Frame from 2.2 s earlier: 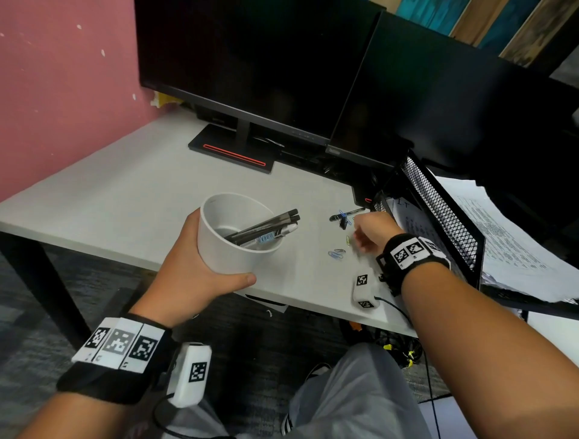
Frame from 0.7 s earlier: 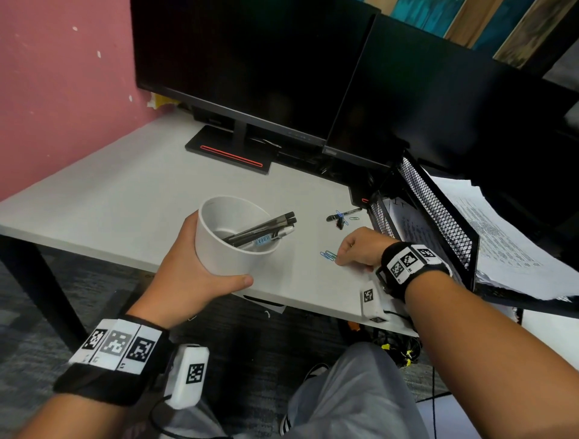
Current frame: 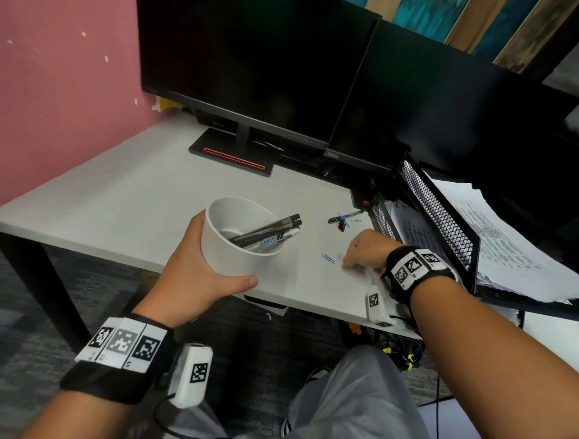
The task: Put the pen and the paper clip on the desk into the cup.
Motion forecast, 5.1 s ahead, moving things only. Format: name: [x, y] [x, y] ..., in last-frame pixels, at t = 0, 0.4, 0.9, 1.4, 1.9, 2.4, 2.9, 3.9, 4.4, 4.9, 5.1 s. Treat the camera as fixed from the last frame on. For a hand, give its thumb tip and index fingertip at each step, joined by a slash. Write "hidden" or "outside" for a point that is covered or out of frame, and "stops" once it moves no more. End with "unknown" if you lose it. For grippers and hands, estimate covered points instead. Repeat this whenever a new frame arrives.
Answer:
white cup with pens: [241, 238] [251, 244] [234, 231] [234, 232] [231, 232] [228, 231] [233, 232] [233, 234] [227, 229] [227, 230] [231, 232]
black binder clip: [342, 225] [342, 225] [342, 225] [342, 225] [342, 225] [342, 225] [342, 225] hidden hidden [346, 228] [344, 207]
pale green paper clip: [341, 257] [264, 209] hidden hidden hidden hidden hidden hidden hidden hidden hidden
yellow paper clip: [354, 239] [354, 239] [354, 239] [354, 239] [354, 239] [354, 239] [342, 238] hidden hidden hidden hidden
left hand: [255, 286]/[228, 216] [264, 291]/[239, 216] [252, 278]/[219, 209] [250, 279]/[221, 210] [246, 278]/[218, 209] [245, 276]/[216, 209] [249, 280]/[221, 209] [250, 279]/[220, 212] [241, 273]/[211, 209] [243, 274]/[213, 208] [248, 277]/[218, 210]
right hand: [349, 267]/[354, 265] [277, 211]/[270, 204] [318, 235]/[310, 227] [325, 264]/[321, 256] [353, 235]/[347, 237] [363, 243]/[363, 242] [352, 241]/[354, 239] [264, 175]/[249, 175] [333, 232]/[335, 219] [355, 227]/[347, 221] [353, 204]/[347, 198]

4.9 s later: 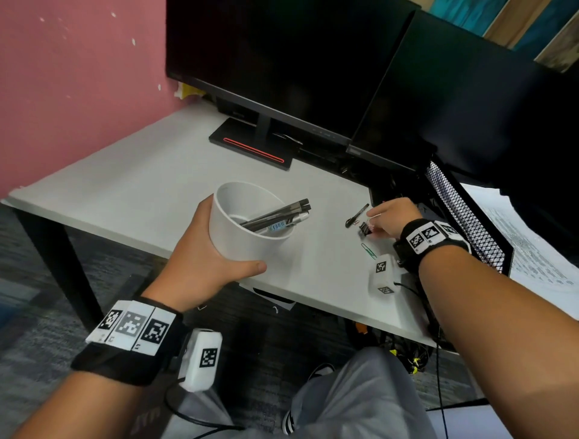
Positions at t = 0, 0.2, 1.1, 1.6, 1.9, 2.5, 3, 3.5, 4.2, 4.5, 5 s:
black pen: [357, 215] [357, 215] [357, 215] [344, 214] [348, 210] [332, 173] [300, 213] [306, 216] [300, 212] [307, 214] [326, 226]
black binder clip: [365, 228] [365, 206] hidden hidden hidden hidden hidden hidden hidden hidden hidden
left hand: [265, 270]/[236, 201] [269, 273]/[240, 203] [264, 268]/[232, 199] [261, 268]/[230, 199] [263, 271]/[233, 200] [270, 273]/[239, 201] [270, 269]/[238, 199] [266, 269]/[238, 200] [264, 269]/[235, 199] [265, 271]/[237, 200] [274, 277]/[247, 204]
right hand: [374, 227]/[366, 221] [375, 204]/[369, 197] [358, 204]/[355, 203] [357, 221]/[356, 224] [358, 219]/[352, 212] [312, 174]/[314, 162] [305, 201]/[302, 200] [364, 206]/[359, 203] [367, 237]/[367, 230] [381, 220]/[372, 217] [369, 262]/[379, 257]

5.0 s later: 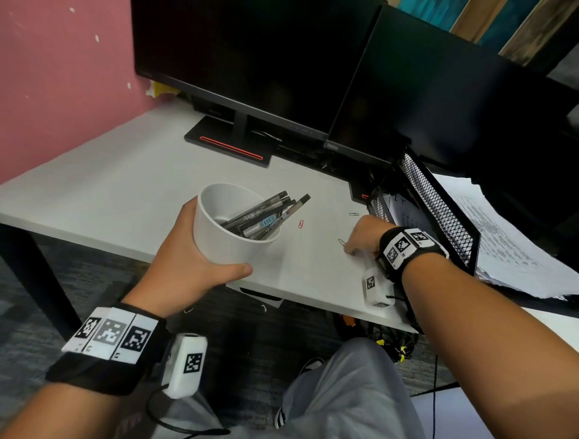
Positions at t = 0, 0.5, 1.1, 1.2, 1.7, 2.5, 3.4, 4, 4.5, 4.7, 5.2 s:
white cup with pens: [234, 224] [233, 225] [234, 225] [231, 224] [227, 224] [223, 220] [228, 224] [218, 219] [224, 223] [232, 228] [237, 229]
black pen: [285, 215] [283, 216] [278, 219] [280, 214] [276, 213] [274, 209] [279, 216] [268, 208] [274, 214] [280, 219] [284, 220]
silver paper clip: [354, 214] [354, 214] [354, 214] [354, 214] [354, 214] [354, 214] [354, 214] [354, 214] [341, 200] [334, 194] [313, 171]
left hand: [250, 272]/[221, 201] [249, 274]/[220, 203] [248, 273]/[220, 202] [247, 271]/[217, 201] [243, 271]/[212, 202] [240, 267]/[209, 200] [243, 273]/[215, 204] [234, 266]/[204, 199] [240, 271]/[211, 201] [244, 275]/[218, 206] [252, 277]/[224, 206]
right hand: [349, 255]/[359, 249] [336, 249]/[345, 246] [265, 178]/[249, 166] [289, 148]/[275, 143] [315, 225]/[300, 234] [364, 197]/[362, 192] [337, 244]/[347, 242] [356, 206]/[357, 203] [349, 222]/[357, 224] [339, 233]/[347, 235] [314, 169]/[320, 170]

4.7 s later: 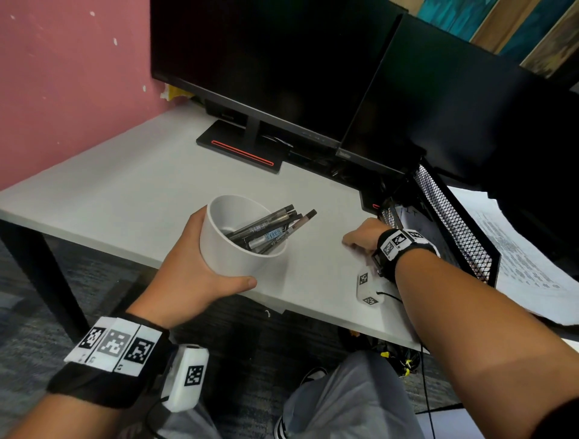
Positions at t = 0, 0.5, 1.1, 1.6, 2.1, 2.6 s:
black pen: [291, 230] [295, 232] [293, 214] [291, 198] hidden hidden
silver paper clip: [346, 204] [326, 182] [255, 199] hidden hidden hidden
left hand: [252, 286]/[228, 214] [261, 290]/[234, 215] [256, 283]/[229, 207] [260, 273]/[225, 208] unknown
right hand: [348, 244]/[357, 247] [327, 180]/[334, 181] [248, 211]/[236, 208] [426, 222]/[422, 208] unknown

